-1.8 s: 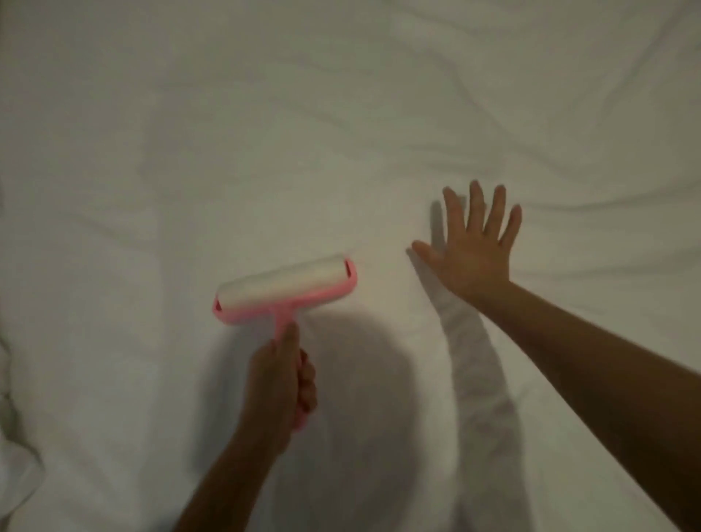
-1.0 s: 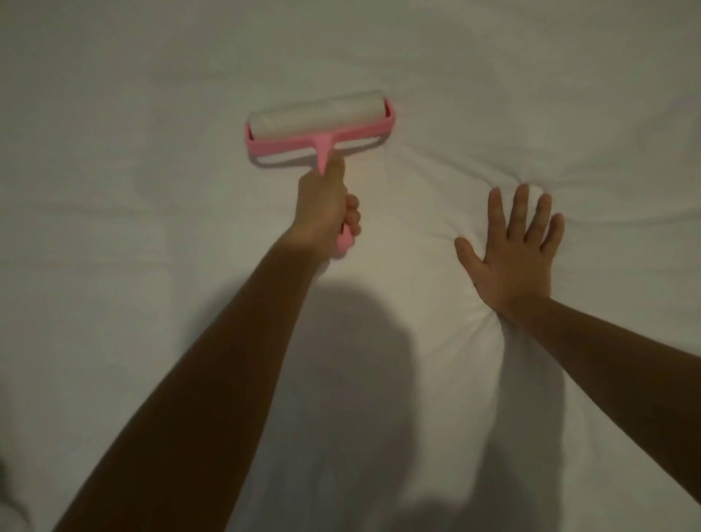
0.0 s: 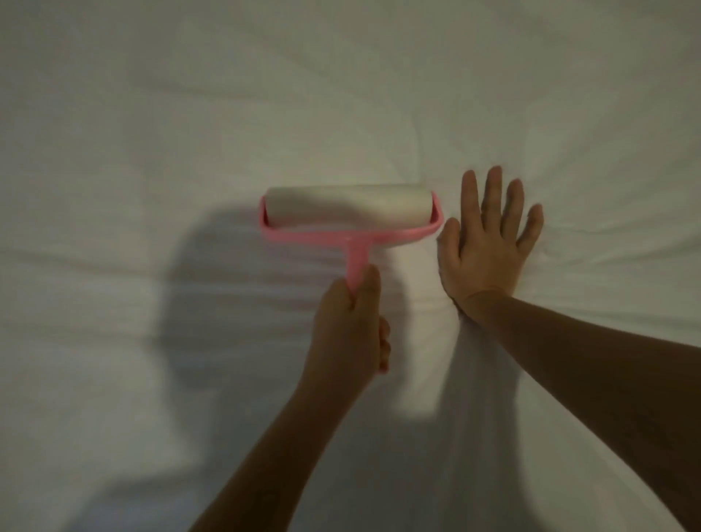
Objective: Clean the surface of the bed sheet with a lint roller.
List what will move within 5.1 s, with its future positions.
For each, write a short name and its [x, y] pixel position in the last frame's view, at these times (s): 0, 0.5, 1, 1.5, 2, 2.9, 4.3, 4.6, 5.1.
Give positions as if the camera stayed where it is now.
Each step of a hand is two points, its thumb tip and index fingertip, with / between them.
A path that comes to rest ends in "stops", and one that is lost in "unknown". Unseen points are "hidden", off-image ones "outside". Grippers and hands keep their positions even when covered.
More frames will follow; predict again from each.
wide pink lint roller: [353, 226] [362, 240] outside outside [365, 263] outside outside outside outside
left hand: [369, 257]/[367, 299] [372, 277]/[369, 320] outside/[390, 23] outside [375, 298]/[380, 334] outside outside outside outside
right hand: [452, 219]/[472, 173] [456, 215]/[472, 172] [488, 83]/[504, 39] [486, 86]/[503, 36] [460, 203]/[471, 152] outside outside outside outside

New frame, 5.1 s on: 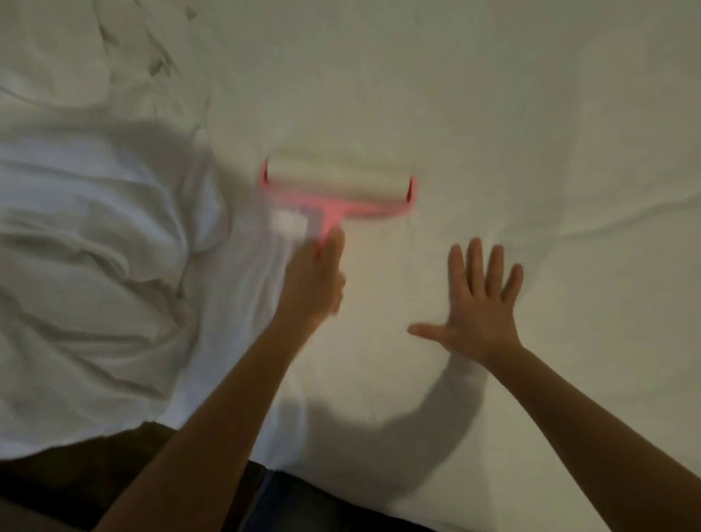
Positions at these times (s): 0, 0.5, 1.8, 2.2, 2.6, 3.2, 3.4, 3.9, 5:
wide pink lint roller: [336, 197] [270, 273] [336, 68] [283, 151] [315, 83] [316, 5] outside outside [286, 220]
left hand: [336, 224]/[333, 259] [275, 279]/[270, 326] [330, 101]/[335, 134] [265, 178]/[255, 211] [309, 106]/[312, 154] [308, 27]/[305, 87] [293, 18]/[296, 53] outside/[305, 10] [288, 227]/[274, 279]
right hand: [402, 325]/[459, 243] [350, 265]/[420, 189] [347, 272]/[419, 186] [344, 205]/[390, 86] [345, 196]/[387, 88] [354, 132]/[414, 74] [355, 58]/outside [350, 64]/outside [362, 236]/[412, 169]

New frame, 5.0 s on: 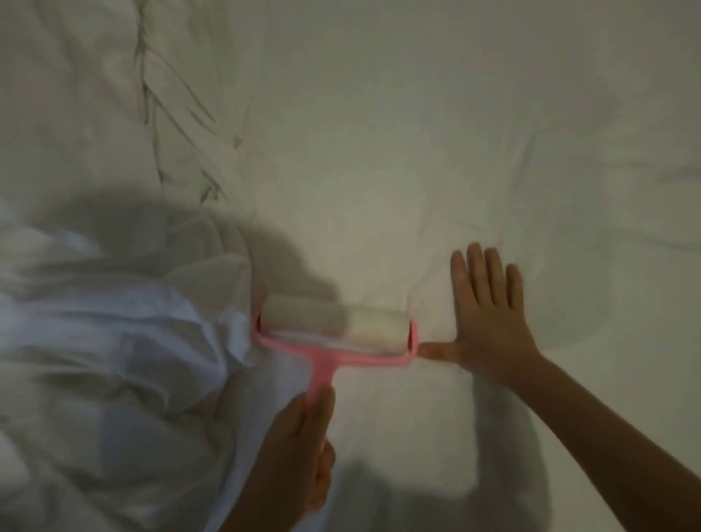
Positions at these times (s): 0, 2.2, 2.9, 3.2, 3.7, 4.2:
wide pink lint roller: [331, 342] [625, 371] [519, 520] [581, 521] outside outside
left hand: [335, 357]/[318, 408] [601, 386]/[592, 434] outside outside outside outside
right hand: [410, 346]/[455, 265] outside/[607, 489] outside outside outside outside

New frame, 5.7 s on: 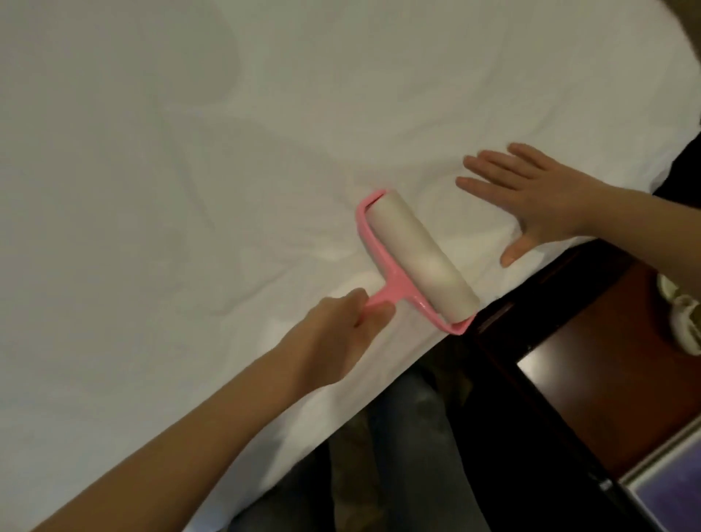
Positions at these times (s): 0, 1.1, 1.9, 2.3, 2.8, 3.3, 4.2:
wide pink lint roller: [409, 272] [594, 112] [427, 27] [387, 62] [216, 135] outside [158, 18]
left hand: [388, 303]/[352, 330] [567, 145]/[534, 170] [413, 46]/[389, 98] [370, 87]/[347, 121] [197, 164]/[209, 189] outside/[289, 55] [154, 23]/[175, 82]
right hand: [488, 262]/[452, 184] [606, 156]/[566, 63] [481, 120]/outside [483, 88]/outside [432, 34]/outside [423, 38]/outside [339, 71]/outside

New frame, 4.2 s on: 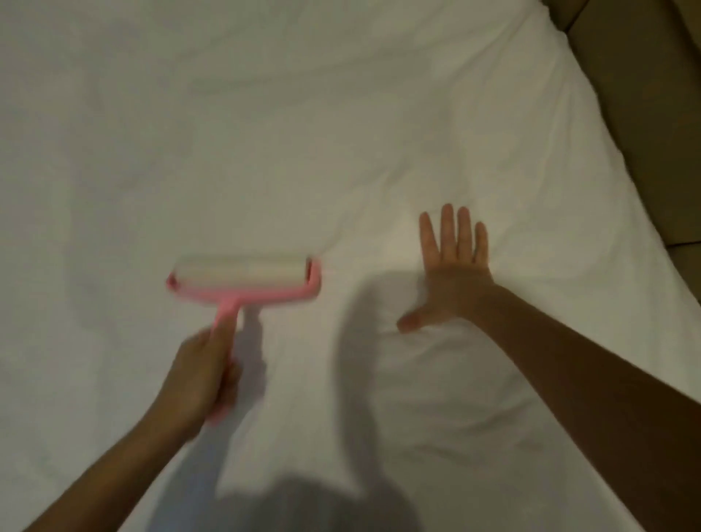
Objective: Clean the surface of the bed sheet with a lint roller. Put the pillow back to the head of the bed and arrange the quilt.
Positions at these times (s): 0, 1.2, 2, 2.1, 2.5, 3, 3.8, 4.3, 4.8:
wide pink lint roller: [239, 287] [301, 360] [318, 453] [302, 528] outside outside outside outside outside
left hand: [233, 294]/[230, 352] [309, 382]/[312, 423] [309, 496]/[313, 528] outside outside outside outside outside outside
right hand: [391, 322]/[426, 208] [384, 428]/[410, 313] outside/[427, 417] outside/[428, 451] outside/[410, 517] outside outside outside outside

